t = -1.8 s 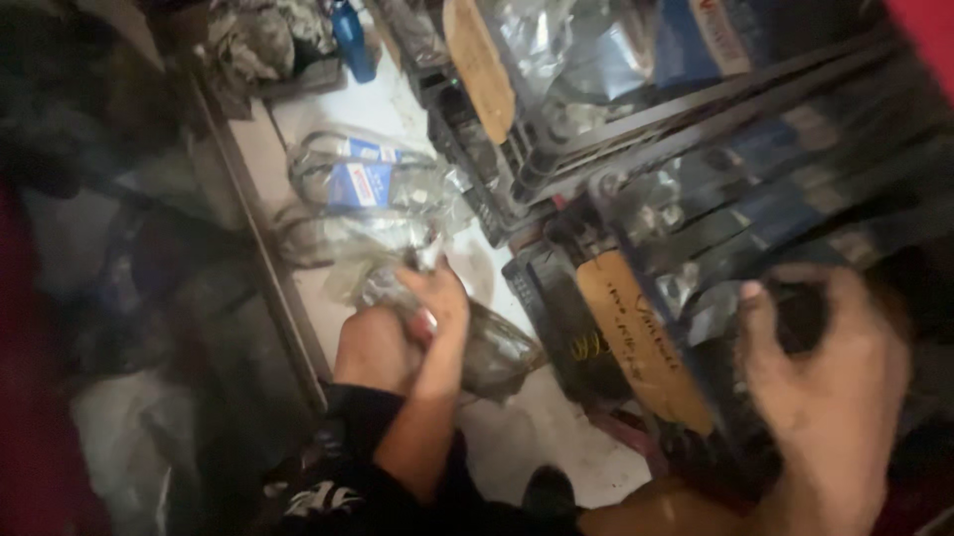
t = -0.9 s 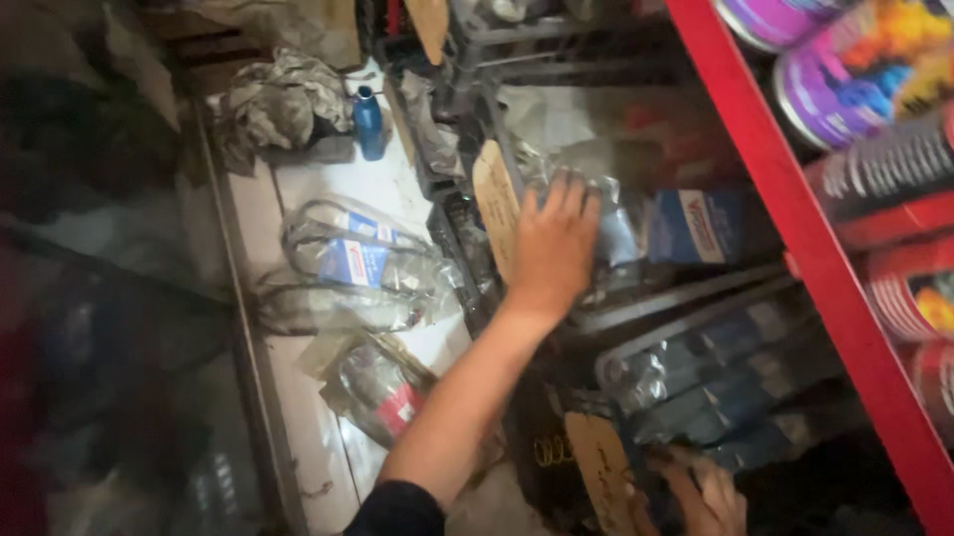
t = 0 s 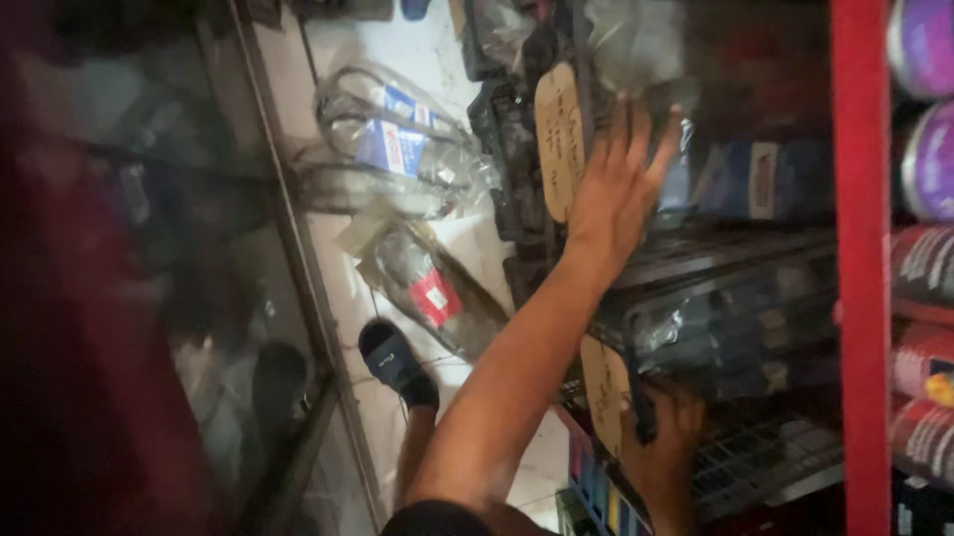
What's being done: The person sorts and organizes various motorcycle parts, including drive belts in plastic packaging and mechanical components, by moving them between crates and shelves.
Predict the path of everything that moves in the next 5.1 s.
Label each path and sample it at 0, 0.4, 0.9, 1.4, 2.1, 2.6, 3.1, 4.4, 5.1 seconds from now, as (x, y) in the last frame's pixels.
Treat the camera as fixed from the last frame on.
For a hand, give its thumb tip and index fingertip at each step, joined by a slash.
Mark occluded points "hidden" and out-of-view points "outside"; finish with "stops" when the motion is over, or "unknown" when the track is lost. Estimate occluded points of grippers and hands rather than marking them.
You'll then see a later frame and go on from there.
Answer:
bagged drive belts with blue and red labels: (730, 182) (730, 182) (714, 218) (717, 203) (589, 224) (390, 301) (350, 276) (355, 290) (355, 290)
bagged drive belt with red label: (730, 63) (730, 63) (730, 63) (730, 63) (730, 63) (730, 63) (730, 63) (658, 232) (358, 291)
left hand: (629, 184)/(665, 103) (622, 199)/(649, 114) (658, 206)/(653, 182) (685, 227)/(686, 176) (530, 296)/(529, 267) (387, 331)/(382, 317) (355, 298)/(339, 286) (368, 317)/(345, 295) (376, 353)/(375, 337)
right hand: (622, 406)/(644, 385) (633, 422)/(651, 394) (617, 446)/(638, 418) (617, 476)/(634, 448) (684, 323)/(648, 294) (407, 353)/(433, 318) (561, 352)/(544, 330) (690, 292)/(668, 268) (427, 377)/(439, 341)

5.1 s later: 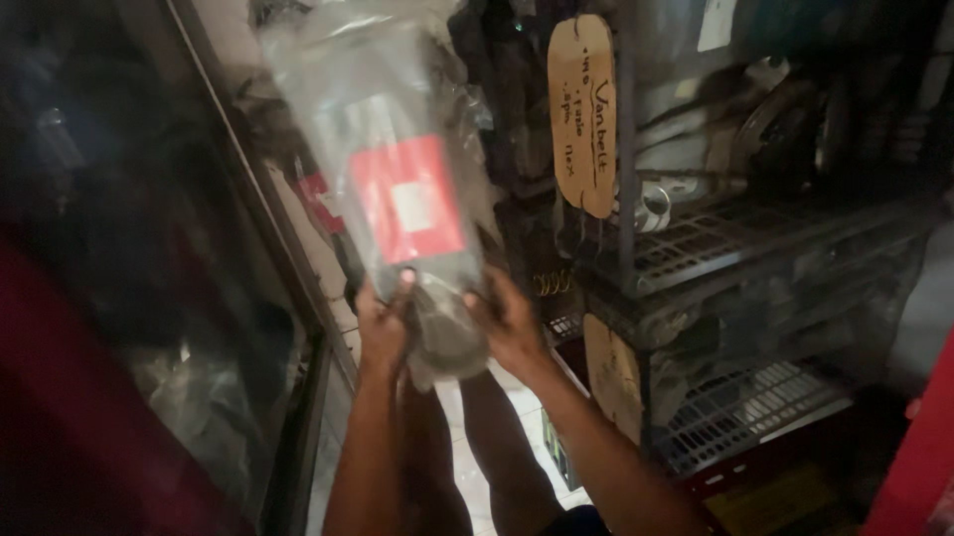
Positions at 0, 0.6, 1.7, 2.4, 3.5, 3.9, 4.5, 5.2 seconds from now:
bagged drive belt with red label: (405, 201) (346, 177) (314, 241) (314, 241) hidden hidden hidden hidden
bagged drive belt with teal label: hidden hidden (774, 92) (595, 283) (420, 189) (416, 171) (372, 225) (369, 271)
bagged drive belt with red, white and blue label: hidden hidden hidden (463, 376) (365, 222) (363, 204) (339, 244) (339, 297)
finned metal pulley assembly: (787, 134) (787, 134) (787, 134) (787, 134) (787, 134) (787, 134) (787, 134) (715, 180)
left hand: (416, 275)/(412, 262) (359, 233)/(353, 218) (390, 337)/(391, 332) (480, 397)/(480, 326) (357, 222)/(341, 217) (359, 211)/(333, 197) (394, 286)/(385, 271) (392, 367)/(397, 356)
right hand: (468, 300)/(474, 270) (406, 275)/(413, 244) (737, 127)/(711, 106) (573, 392)/(577, 364) (452, 241)/(455, 228) (449, 219)/(459, 198) (430, 302)/(433, 286) (658, 200)/(670, 190)

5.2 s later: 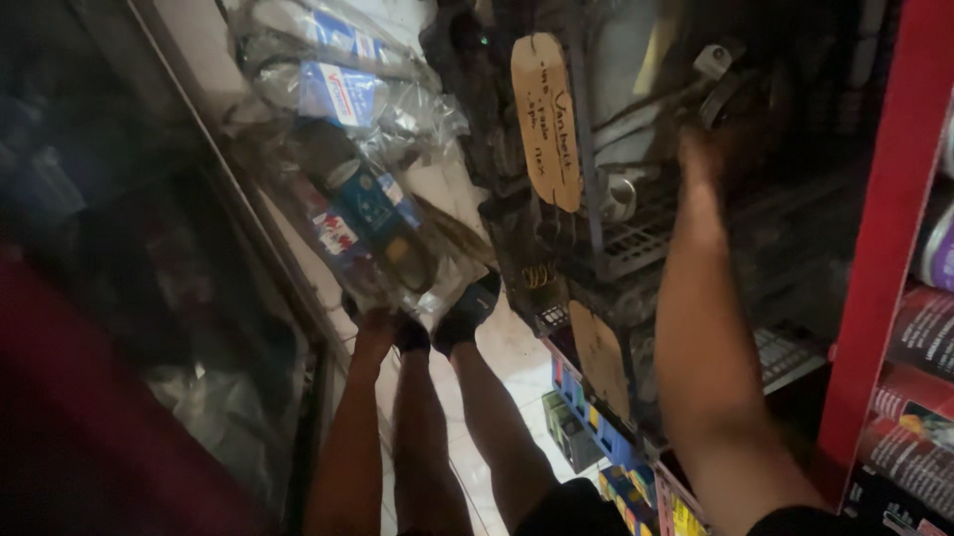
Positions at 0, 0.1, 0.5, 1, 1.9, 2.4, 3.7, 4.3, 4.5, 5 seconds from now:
finned metal pulley assembly: (736, 107) (729, 111) (736, 117) (725, 116) (639, 281) (486, 309) (471, 308) (458, 314) (461, 286) (527, 268)
left hand: (393, 313)/(398, 302) (394, 321)/(390, 310) (386, 323)/(381, 313) (379, 329)/(383, 318) (510, 310)/(509, 254) (482, 360)/(481, 311) (483, 328)/(481, 296) (457, 311)/(452, 273) (461, 279)/(453, 233) (511, 279)/(520, 253)
right hand: (673, 132)/(686, 121) (684, 122)/(700, 109) (683, 131)/(704, 120) (685, 133)/(718, 120) (625, 318)/(694, 293) (486, 398)/(507, 307) (465, 376)/(475, 299) (478, 326)/(496, 290) (524, 299)/(543, 281) (545, 284)/(546, 278)

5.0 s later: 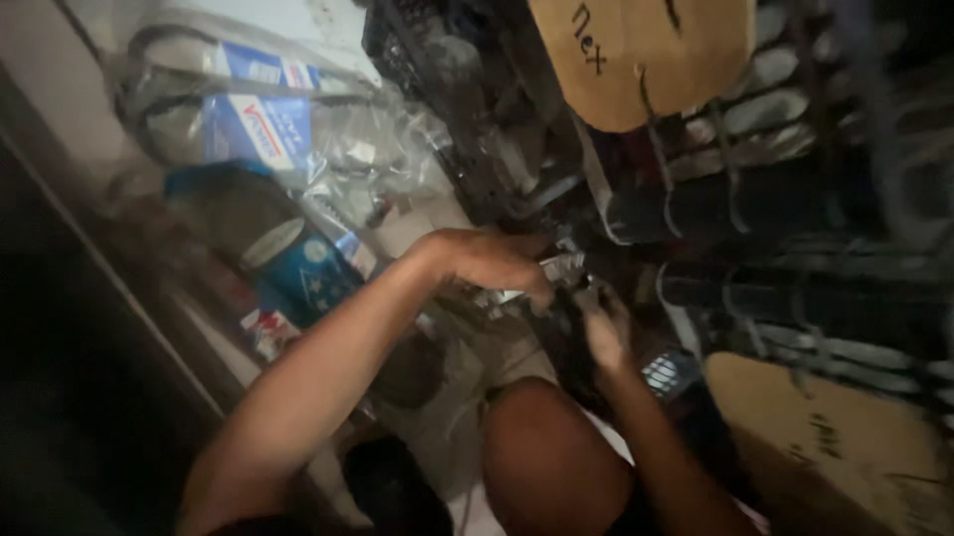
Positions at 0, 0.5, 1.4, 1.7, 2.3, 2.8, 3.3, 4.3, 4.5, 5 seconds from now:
finned metal pulley assembly: (555, 277) (564, 243) (570, 263) (572, 258) (638, 299) stops
metal kick-start lever: hidden hidden hidden hidden hidden outside outside (468, 222) (556, 261) (620, 339)
left hand: (540, 301)/(540, 257) (580, 303)/(549, 219) (587, 299)/(612, 246) (776, 216)/(793, 195) outside outside outside (378, 281)/(378, 256) (496, 305)/(494, 251) (620, 360)/(637, 310)
right hand: (583, 291)/(581, 282) (558, 294)/(554, 292) (578, 294)/(572, 276) (572, 287)/(567, 272) (534, 304)/(546, 251) (417, 237)/(406, 226) (422, 238)/(412, 210) (455, 224)/(433, 201) (552, 228)/(535, 223) (646, 273)/(630, 262)

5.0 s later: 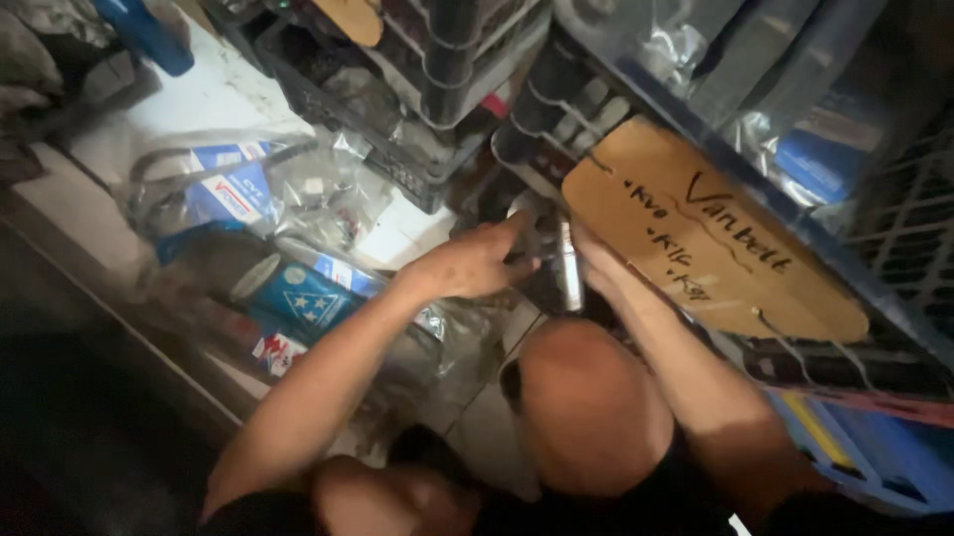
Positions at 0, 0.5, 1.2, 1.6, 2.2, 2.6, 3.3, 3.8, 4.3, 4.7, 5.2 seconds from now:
metal kick-start lever: (568, 265) (549, 212) (551, 273) stops
left hand: (531, 267)/(534, 229) (505, 299)/(513, 238) (494, 264)/(514, 236) (287, 121)/(290, 107) outside outside outside outside outside outside outside
right hand: (571, 208)/(559, 207) (566, 244)/(570, 221) (551, 252)/(542, 223) (386, 266)/(377, 229) (324, 261)/(295, 219) (320, 242)/(302, 210) (314, 235)/(307, 212) (317, 229)/(296, 201) (323, 225)/(313, 203) (280, 197)/(254, 153) (302, 216)/(290, 196)

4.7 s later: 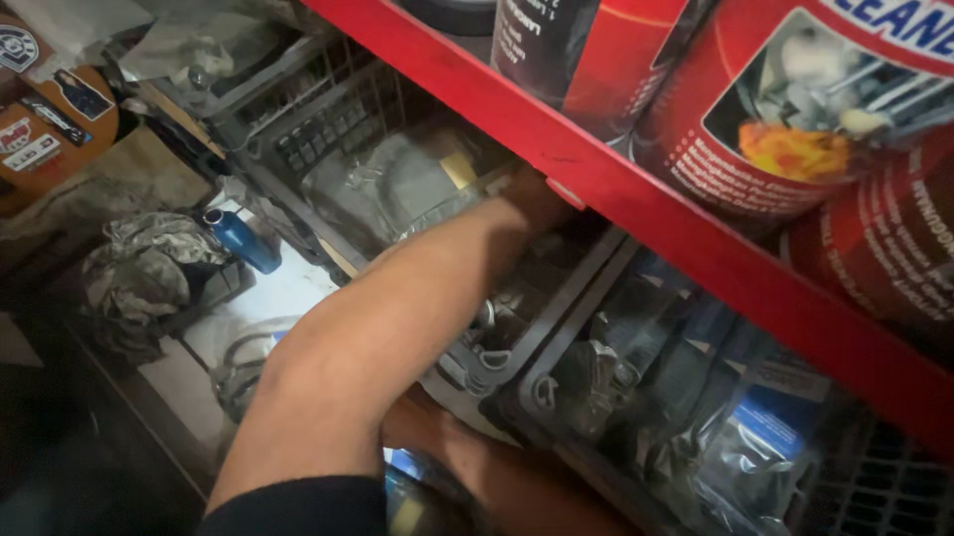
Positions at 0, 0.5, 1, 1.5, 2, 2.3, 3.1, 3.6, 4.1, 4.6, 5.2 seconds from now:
silver pulley disc: hidden hidden (364, 126) (309, 410) (390, 407) (419, 424) (568, 407) (553, 442) (553, 462) stops
bagged part with white and red label: (496, 216) (501, 211) (501, 211) (501, 211) (501, 211) (501, 211) (501, 211) (501, 211) (501, 211) (524, 226) (483, 228)
left hand: (598, 173)/(605, 162) (575, 110)/(584, 81) (381, 169)/(311, 124) (280, 409)/(248, 394) (367, 414)/(384, 377) (387, 424)/(413, 381) (383, 416)/(391, 401) (388, 395)/(380, 368) (452, 255)/(415, 220) (469, 246)/(458, 229) (408, 243)/(380, 218)
right hand: (336, 429)/(319, 390) (352, 430)/(344, 408) (350, 424)/(362, 402) (396, 345)/(342, 383) (422, 369)/(412, 362) (446, 396)/(441, 387) (591, 395)/(594, 385) (551, 427)/(559, 404) outside/(349, 506) (369, 501)/(359, 461) (376, 523)/(372, 489)

